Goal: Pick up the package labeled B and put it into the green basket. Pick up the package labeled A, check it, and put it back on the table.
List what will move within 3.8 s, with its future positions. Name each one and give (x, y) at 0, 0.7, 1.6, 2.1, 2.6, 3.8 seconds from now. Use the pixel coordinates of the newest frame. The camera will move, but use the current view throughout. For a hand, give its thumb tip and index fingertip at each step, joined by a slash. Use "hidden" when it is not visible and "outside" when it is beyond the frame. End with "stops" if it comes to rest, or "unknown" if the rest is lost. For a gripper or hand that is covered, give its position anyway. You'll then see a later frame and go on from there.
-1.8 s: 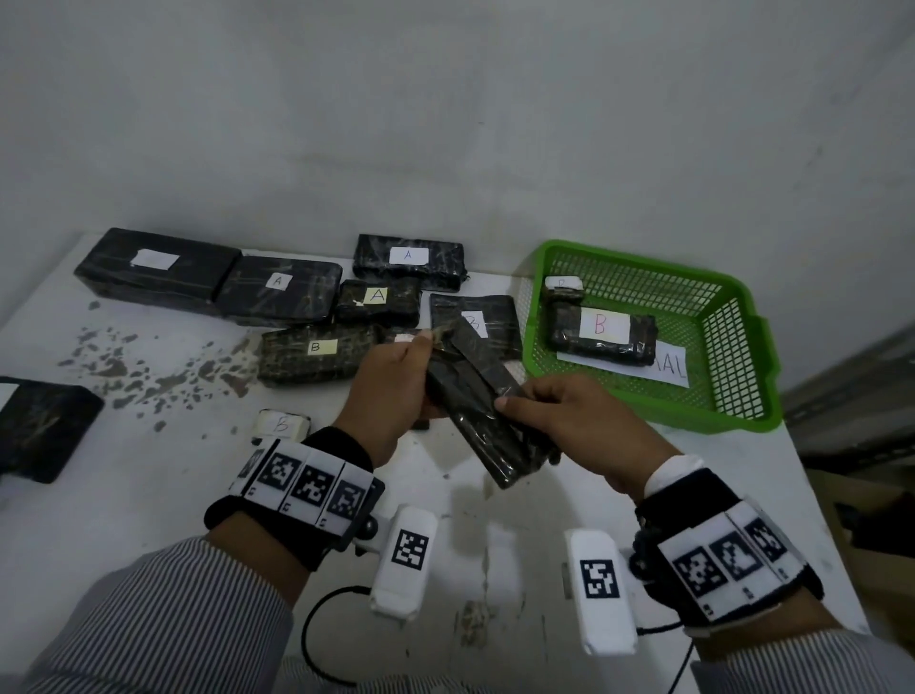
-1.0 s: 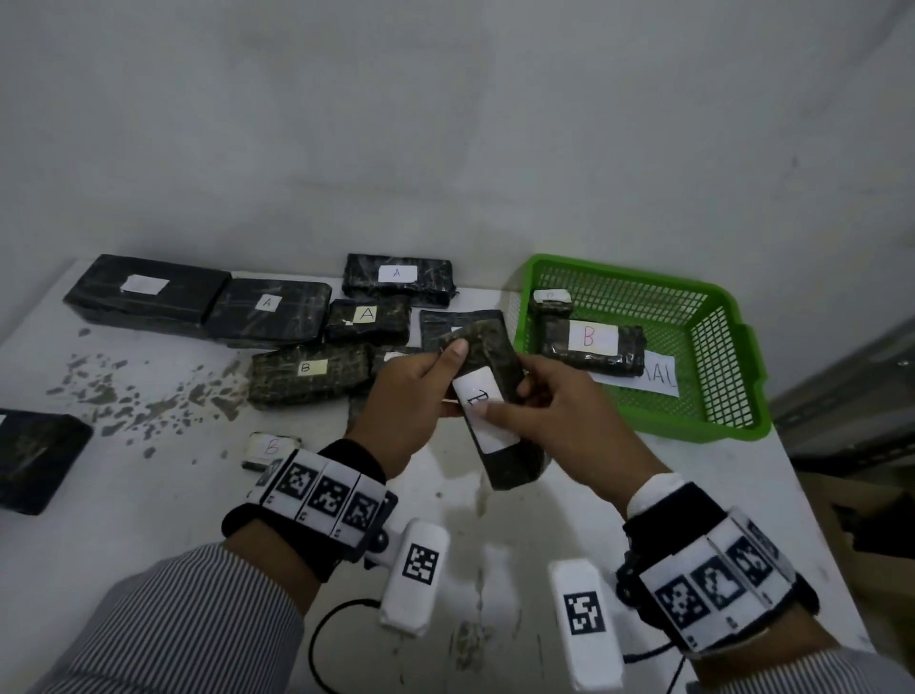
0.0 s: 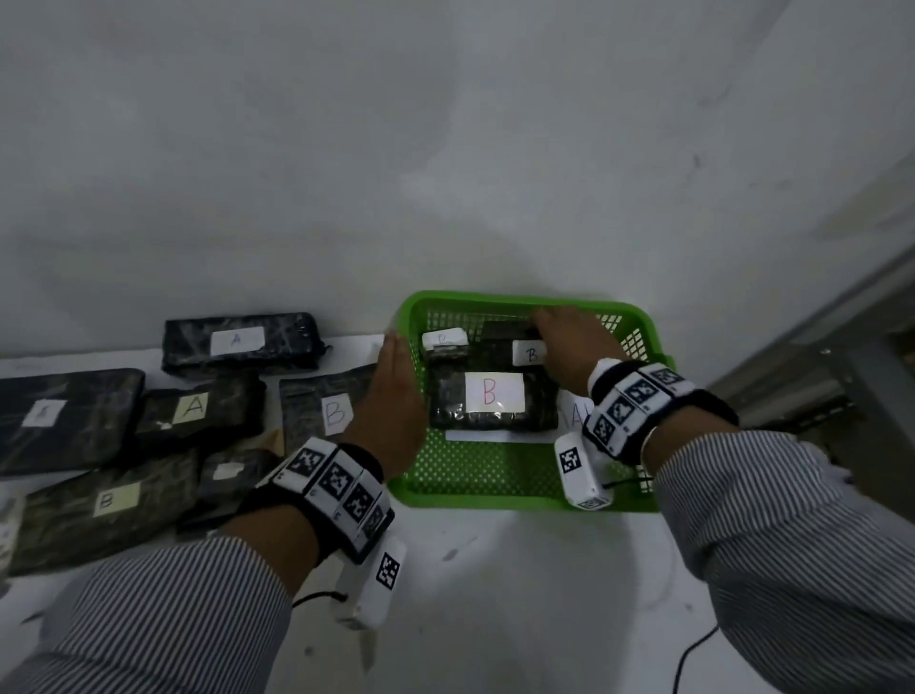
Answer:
long black package labeled B: (523, 348) (502, 352) (508, 376) stops
flat black package with red A label: hidden hidden (206, 576) outside outside outside
left hand: (403, 405)/(394, 347) (421, 385)/(415, 344) (182, 609)/(168, 608) outside outside outside
right hand: (554, 354)/(541, 323) (505, 356)/(497, 344) (229, 588)/(262, 571) outside/(39, 612) outside outside

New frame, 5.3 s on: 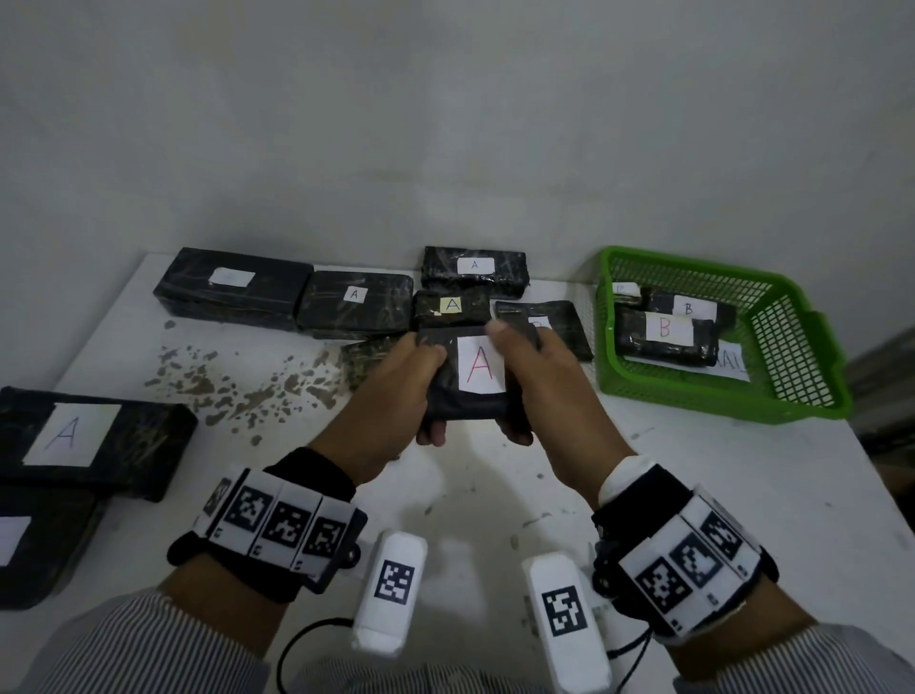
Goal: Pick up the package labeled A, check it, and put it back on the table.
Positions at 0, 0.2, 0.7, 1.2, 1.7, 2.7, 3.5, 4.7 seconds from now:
flat black package with red A label: (479, 371) (487, 368) (481, 365) (494, 364) (515, 357) (536, 368) (533, 365) (537, 371)
left hand: (435, 347)/(451, 369) (464, 362)/(468, 359) (459, 362)/(465, 359) (472, 374)/(465, 336) (486, 339)/(490, 358) (505, 345)/(511, 372) (516, 344)/(505, 351) (541, 333)/(517, 372)
right hand: (490, 328)/(497, 350) (484, 343)/(506, 343) (497, 377)/(499, 338) (514, 375)/(512, 342) (540, 338)/(521, 354) (553, 332)/(547, 357) (559, 346)/(560, 327) (530, 384)/(534, 367)

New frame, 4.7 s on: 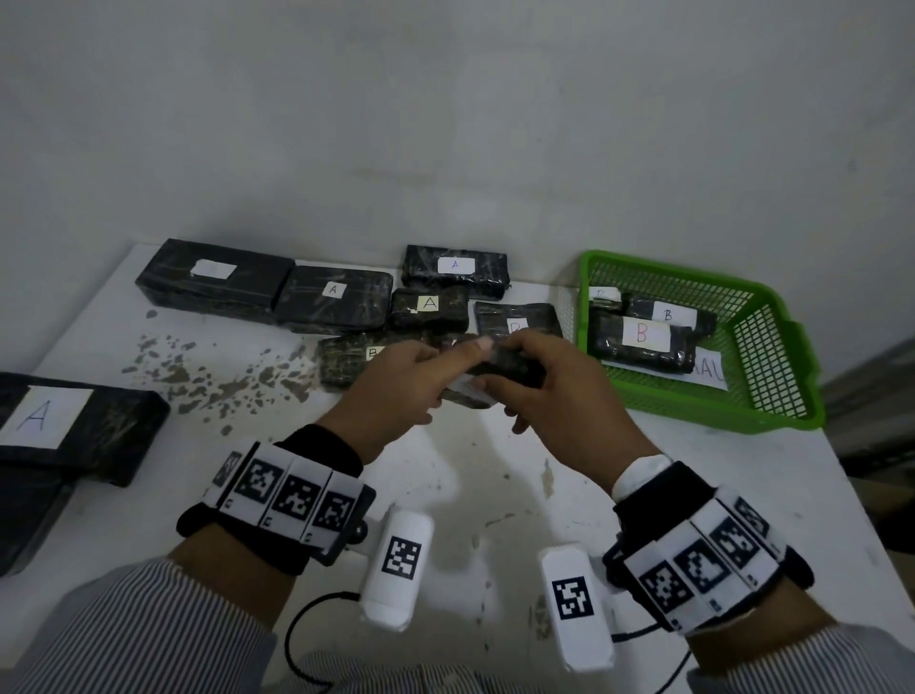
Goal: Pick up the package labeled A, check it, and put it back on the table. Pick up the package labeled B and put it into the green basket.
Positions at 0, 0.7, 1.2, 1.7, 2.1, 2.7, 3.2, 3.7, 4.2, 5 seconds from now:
flat black package with red A label: (489, 368) (485, 365) (483, 376) (481, 366) (493, 365) (477, 396) (297, 447) (103, 530) (10, 520) (95, 513)
small white-topped package labeled B: (333, 431) (333, 431) (333, 431) (333, 431) (333, 431) (333, 431) (333, 431) (333, 431) (333, 431) (470, 447)
left hand: (488, 329)/(472, 369) (466, 326)/(486, 350) (460, 378)/(465, 348) (466, 348)/(475, 356) (465, 375)/(466, 341) (430, 369)/(440, 331) (278, 474)/(286, 438) (26, 523)/(15, 519) (67, 489)/(61, 487) (446, 428)/(441, 445)
right hand: (481, 380)/(488, 364) (492, 344)/(470, 364) (501, 367)/(491, 351) (491, 357)/(483, 347) (470, 427)/(525, 320) (479, 431)/(486, 345) (332, 499)/(340, 413) (154, 545)/(178, 503) (151, 482)/(176, 463) (471, 479)/(467, 409)

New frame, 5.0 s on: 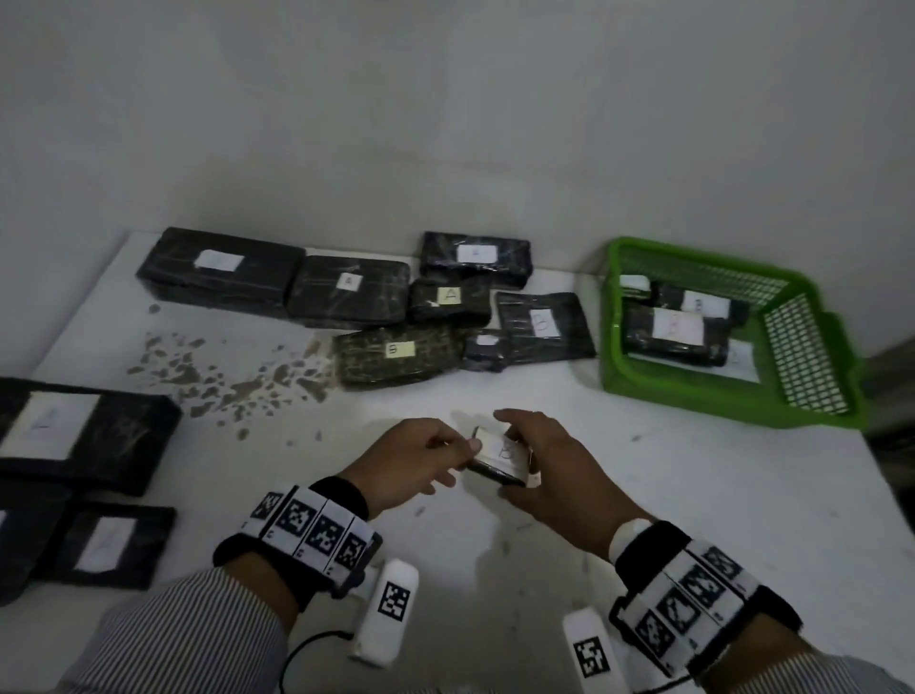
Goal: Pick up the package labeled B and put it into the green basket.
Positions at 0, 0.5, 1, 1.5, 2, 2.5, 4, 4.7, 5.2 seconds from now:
small white-topped package labeled B: (499, 455) (737, 393) (747, 395) (742, 398) (733, 402) (730, 405) (735, 406) (719, 405) (738, 406)
left hand: (475, 436)/(468, 453) (699, 389)/(697, 399) (715, 375)/(713, 403) (709, 384)/(709, 401) (701, 376)/(694, 400) (707, 393)/(687, 408) (714, 397)/(704, 398) (718, 413)/(693, 402) (712, 387)/(685, 387)
right hand: (501, 488)/(495, 413) (740, 387)/(717, 400) (737, 395)/(727, 404) (737, 381)/(728, 400) (733, 391)/(720, 412) (733, 392)/(729, 411) (725, 406)/(718, 402) (722, 404)/(706, 409) (727, 387)/(744, 409)

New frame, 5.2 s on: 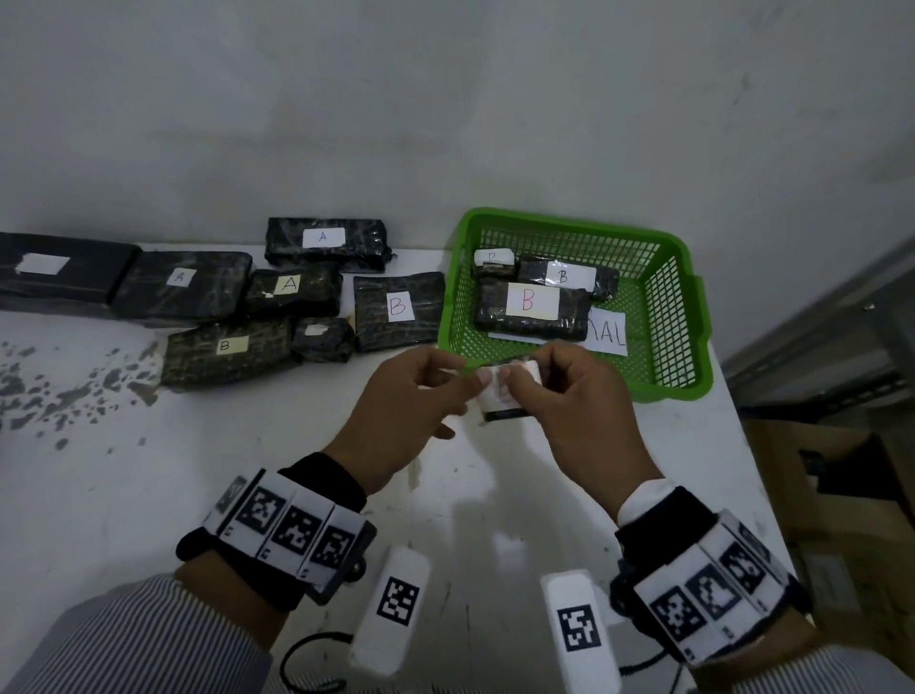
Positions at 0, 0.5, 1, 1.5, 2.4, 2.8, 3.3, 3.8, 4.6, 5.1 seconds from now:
small white-topped package labeled B: (508, 389) (492, 395) (508, 381) (495, 379) (491, 388) (498, 386) (498, 380) (562, 350) (607, 315) (606, 314)
left hand: (482, 370)/(473, 369) (478, 371)/(486, 386) (490, 378)/(497, 381) (474, 398)/(479, 361) (473, 383)/(483, 380) (482, 375)/(485, 379) (475, 394)/(490, 370) (494, 372)/(492, 338) (494, 350)/(484, 323) (412, 346)/(423, 328)
right hand: (508, 368)/(528, 390) (481, 404)/(466, 377) (498, 386)/(502, 363) (494, 402)/(493, 372) (495, 407)/(502, 367) (495, 401)/(538, 411) (507, 409)/(518, 396) (564, 374)/(578, 338) (633, 316)/(639, 301) (468, 310)/(475, 322)

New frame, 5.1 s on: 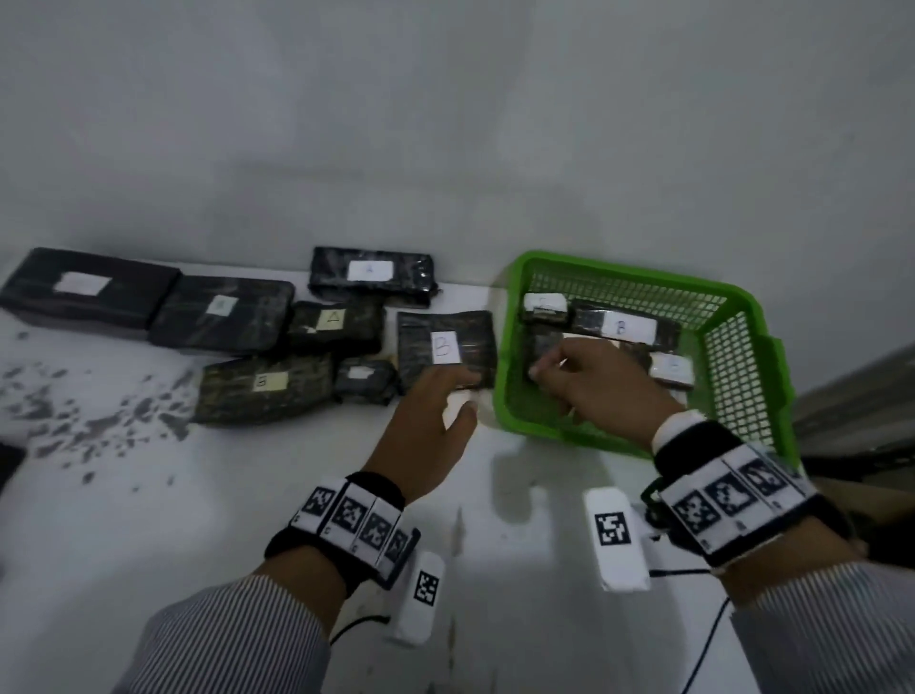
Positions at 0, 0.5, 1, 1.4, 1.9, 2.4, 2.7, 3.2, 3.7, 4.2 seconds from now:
small black package with torn white label: (366, 379) (366, 379) (308, 414) (229, 400) (281, 458) (302, 460) (285, 499) (317, 450) (323, 447) (320, 441)
left hand: (469, 403)/(483, 383) (256, 421)/(256, 401) (261, 396)/(259, 425) (193, 399)/(224, 388) (244, 456)/(263, 441) (265, 456)/(283, 442) (286, 489)/(305, 439) (266, 444)/(273, 444) (306, 458)/(316, 427) (296, 446)/(321, 411)
right hand: (534, 369)/(540, 382) (353, 400)/(371, 349) (295, 444)/(302, 406) (203, 427)/(236, 356) (287, 460)/(301, 421) (287, 479)/(317, 434) (295, 480)/(317, 432) (324, 454)/(338, 413) (316, 470)/(337, 428) (329, 440)/(342, 413)

